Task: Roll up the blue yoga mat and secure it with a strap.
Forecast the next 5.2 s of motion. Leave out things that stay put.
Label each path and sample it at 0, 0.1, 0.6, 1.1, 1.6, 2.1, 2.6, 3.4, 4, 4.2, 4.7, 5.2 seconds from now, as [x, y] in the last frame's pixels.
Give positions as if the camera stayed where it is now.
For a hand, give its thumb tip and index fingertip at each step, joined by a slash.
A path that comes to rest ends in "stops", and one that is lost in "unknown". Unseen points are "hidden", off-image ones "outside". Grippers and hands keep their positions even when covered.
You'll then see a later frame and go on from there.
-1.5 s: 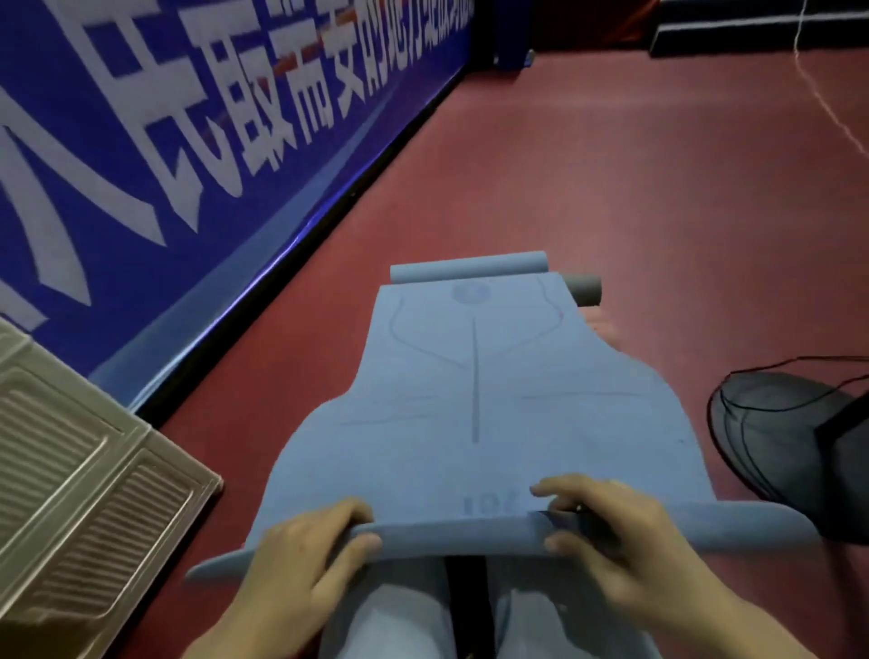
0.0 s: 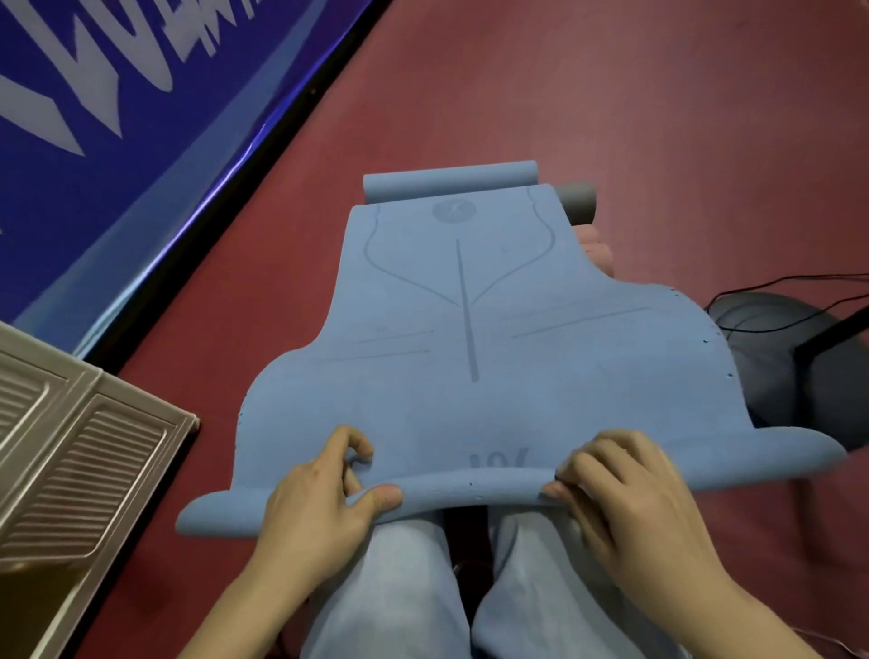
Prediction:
blue yoga mat with alignment lines: [475, 360] [478, 359] [483, 357] [482, 351] [492, 379] [494, 364] [493, 353] [494, 334] [491, 332] [491, 331] [498, 378] [496, 397]
left hand: [396, 485]/[364, 466] [401, 480]/[366, 479] [414, 489]/[376, 497] [403, 476]/[384, 462] [411, 498]/[394, 506] [415, 467]/[395, 487] [439, 482]/[407, 451] [423, 417]/[403, 422] [434, 473]/[408, 415] [441, 466]/[409, 409] [394, 506]/[398, 480] [380, 577]/[405, 528]
right hand: [556, 475]/[578, 488] [562, 480]/[579, 480] [563, 481]/[579, 471] [578, 439]/[575, 447] [593, 505]/[598, 503] [578, 478]/[587, 468] [558, 431]/[576, 436] [550, 399]/[560, 408] [549, 377]/[560, 387] [533, 386]/[560, 397] [553, 520]/[582, 483] [601, 584]/[609, 490]

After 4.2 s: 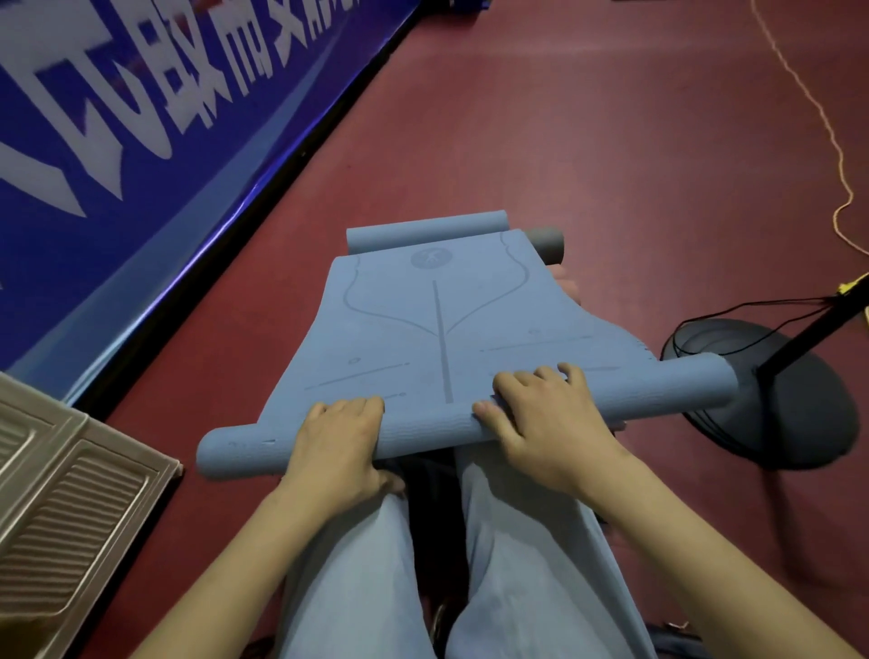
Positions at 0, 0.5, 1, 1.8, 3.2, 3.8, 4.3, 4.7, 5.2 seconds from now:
blue yoga mat with alignment lines: [445, 353] [450, 394] [450, 412] [449, 402] [446, 369] [450, 384] [453, 414] [449, 405] [451, 396]
left hand: [406, 483]/[374, 430] [359, 522]/[360, 493] [345, 592]/[367, 540] [355, 546]/[378, 487] [391, 510]/[388, 439] [376, 486]/[393, 453] [362, 578]/[389, 533] [378, 548]/[395, 500] [373, 538]/[394, 488]
right hand: [481, 399]/[509, 410] [499, 520]/[527, 486] [547, 581]/[553, 492] [544, 551]/[542, 476] [478, 423]/[489, 404] [491, 514]/[518, 446] [529, 581]/[538, 502] [505, 557]/[531, 485] [512, 536]/[526, 468]

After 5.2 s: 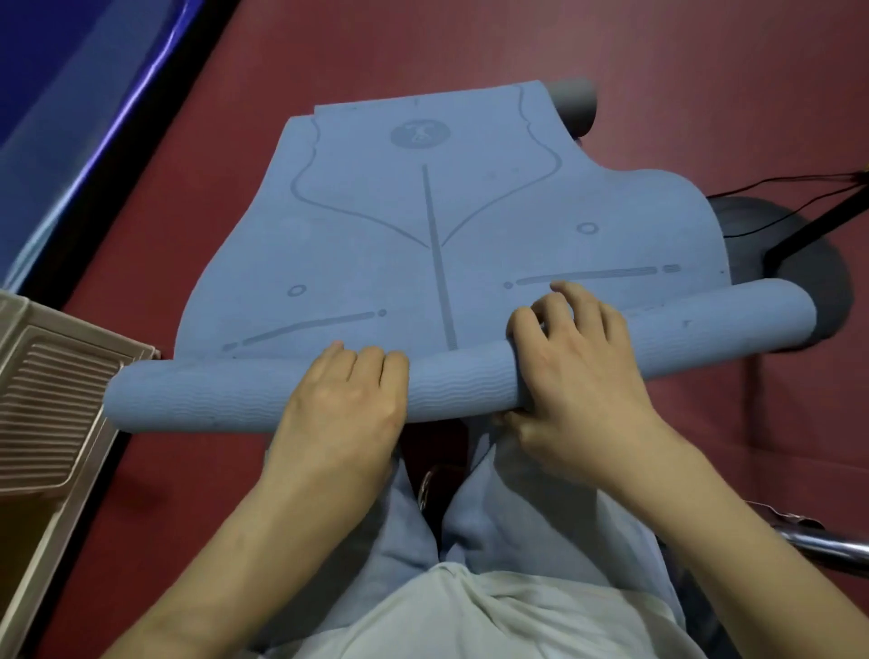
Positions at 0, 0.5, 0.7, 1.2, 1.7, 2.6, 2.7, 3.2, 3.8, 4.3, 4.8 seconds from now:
blue yoga mat with alignment lines: [443, 272] [441, 264] [440, 260] [448, 246] [444, 237] [452, 304] [450, 309] [447, 282] [445, 267] [449, 269] [445, 256]
left hand: [355, 429]/[376, 377] [426, 426]/[402, 352] [404, 396]/[394, 346] [398, 386]/[401, 321] [399, 414]/[381, 330] [399, 427]/[413, 397] [400, 437]/[416, 404] [399, 426]/[417, 371] [391, 423]/[389, 349] [373, 423]/[397, 352] [390, 366]/[403, 316]
right hand: [508, 424]/[528, 354] [498, 415]/[510, 351] [489, 414]/[502, 346] [523, 381]/[505, 326] [494, 349]/[476, 289] [514, 466]/[491, 419] [512, 478]/[495, 428] [504, 393]/[479, 363] [479, 378]/[455, 329] [487, 413]/[468, 345] [485, 400]/[469, 305]

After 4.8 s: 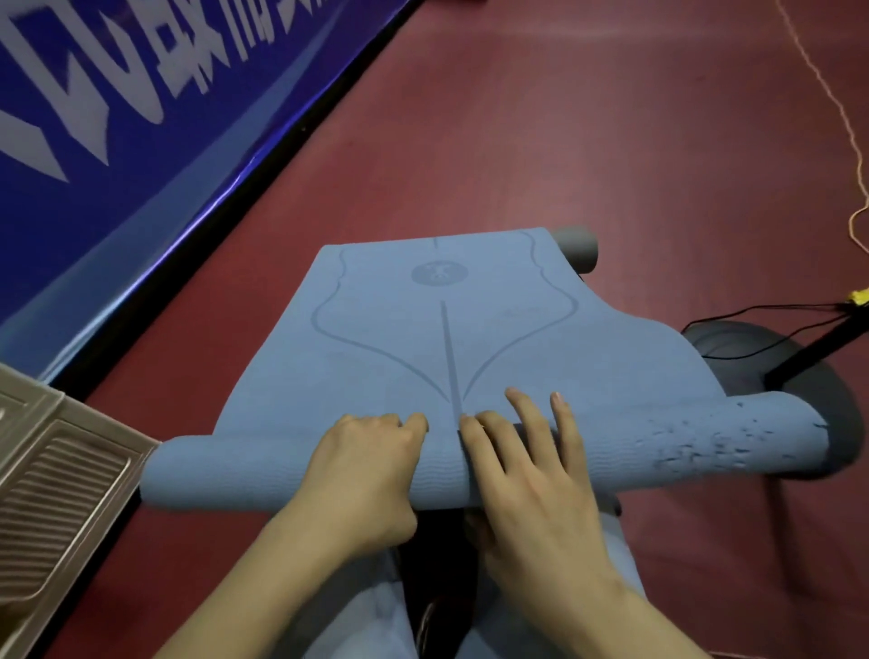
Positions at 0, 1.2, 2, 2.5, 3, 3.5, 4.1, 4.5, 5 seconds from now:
blue yoga mat with alignment lines: [459, 383] [451, 338] [460, 352] [476, 439] [478, 474] [470, 450] [479, 444] [471, 440] [472, 431]
left hand: [403, 487]/[419, 437] [436, 465]/[417, 381] [424, 442]/[423, 394] [396, 630]/[421, 555] outside outside/[453, 572] [419, 652]/[436, 550] [452, 600]/[457, 528] [453, 614]/[453, 509]
right hand: [495, 528]/[480, 430] [493, 450]/[466, 405] [504, 454]/[484, 402] [554, 595]/[518, 539] outside/[530, 628] outside/[489, 583] [496, 632]/[493, 555] [522, 637]/[507, 546] [487, 586]/[491, 519]

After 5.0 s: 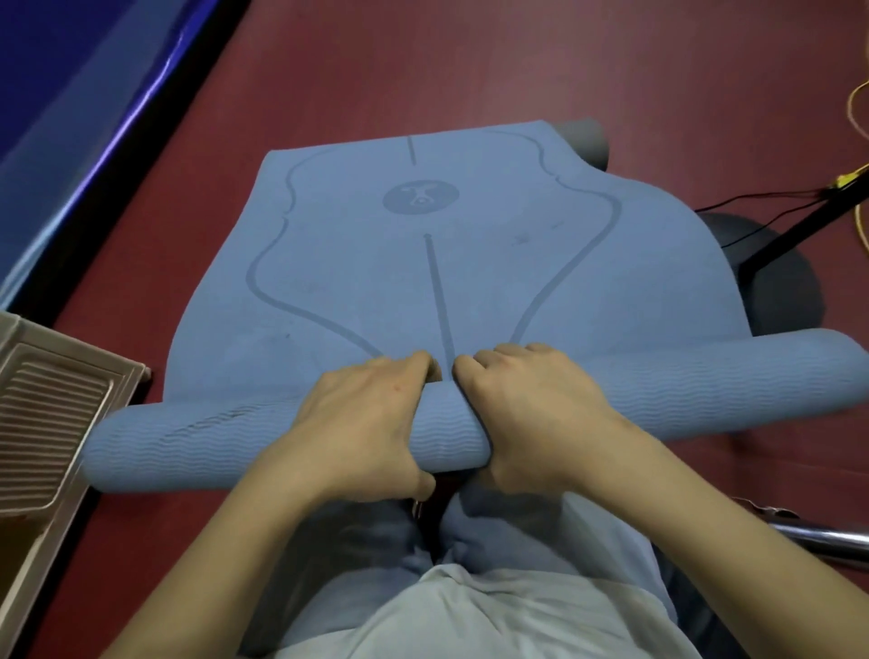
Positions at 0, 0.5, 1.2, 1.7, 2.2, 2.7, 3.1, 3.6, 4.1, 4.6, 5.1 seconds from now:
blue yoga mat with alignment lines: [451, 312] [448, 304] [443, 298] [448, 287] [437, 275] [457, 315] [450, 330] [450, 311] [447, 297] [446, 287] [442, 277]
left hand: [437, 477]/[434, 388] [424, 502]/[403, 382] [420, 430]/[418, 369] [432, 432]/[435, 345] [296, 443]/[280, 334] [279, 504]/[287, 416] [272, 536]/[282, 438] [285, 499]/[291, 393] [290, 468]/[298, 372] [297, 449]/[318, 351] [295, 430]/[303, 328]
right hand: [469, 453]/[471, 394] [481, 465]/[464, 394] [486, 448]/[483, 369] [619, 406]/[586, 320] [602, 393]/[563, 324] [661, 459]/[599, 377] [634, 481]/[594, 391] [640, 441]/[564, 363] [614, 431]/[541, 333] [579, 416]/[548, 325] [566, 360]/[529, 305]

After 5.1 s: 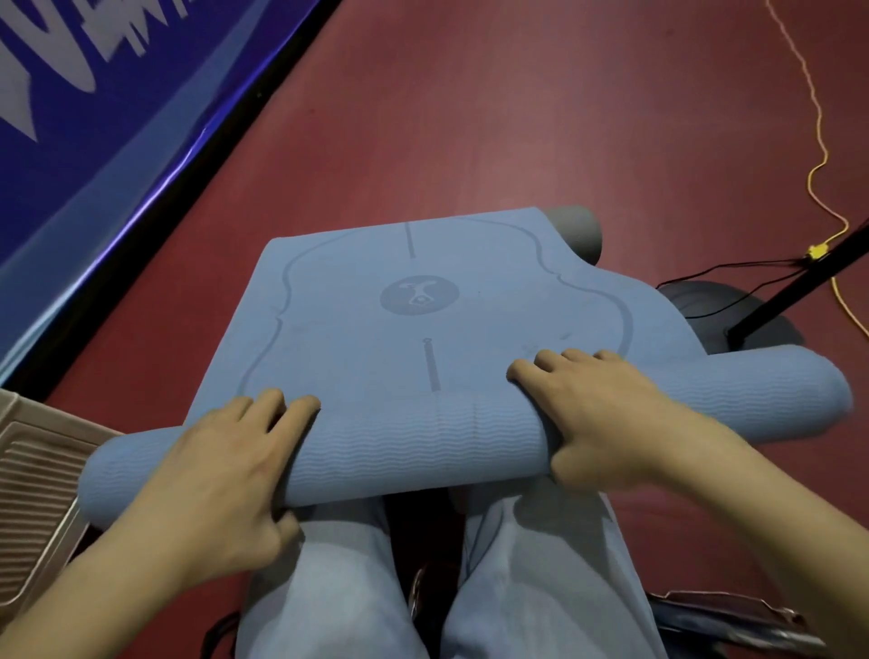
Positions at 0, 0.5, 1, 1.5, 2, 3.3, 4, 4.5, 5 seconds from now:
blue yoga mat with alignment lines: [437, 370] [443, 357] [449, 355] [462, 442] [460, 424] [449, 396] [450, 379] [450, 369] [451, 365]
left hand: [287, 530]/[301, 419] [326, 536]/[327, 402] [322, 492]/[336, 389] [325, 658]/[336, 530] [336, 629]/[345, 494] [320, 558]/[325, 456] [333, 520]/[339, 409] [346, 513]/[333, 392] [339, 480]/[347, 384]
right hand: [560, 455]/[522, 396] [557, 452]/[510, 376] [537, 448]/[518, 382] [625, 608]/[585, 513] [577, 600]/[554, 464] [519, 530]/[503, 441] [518, 556]/[495, 401] [479, 499]/[475, 374] [471, 470]/[469, 366]

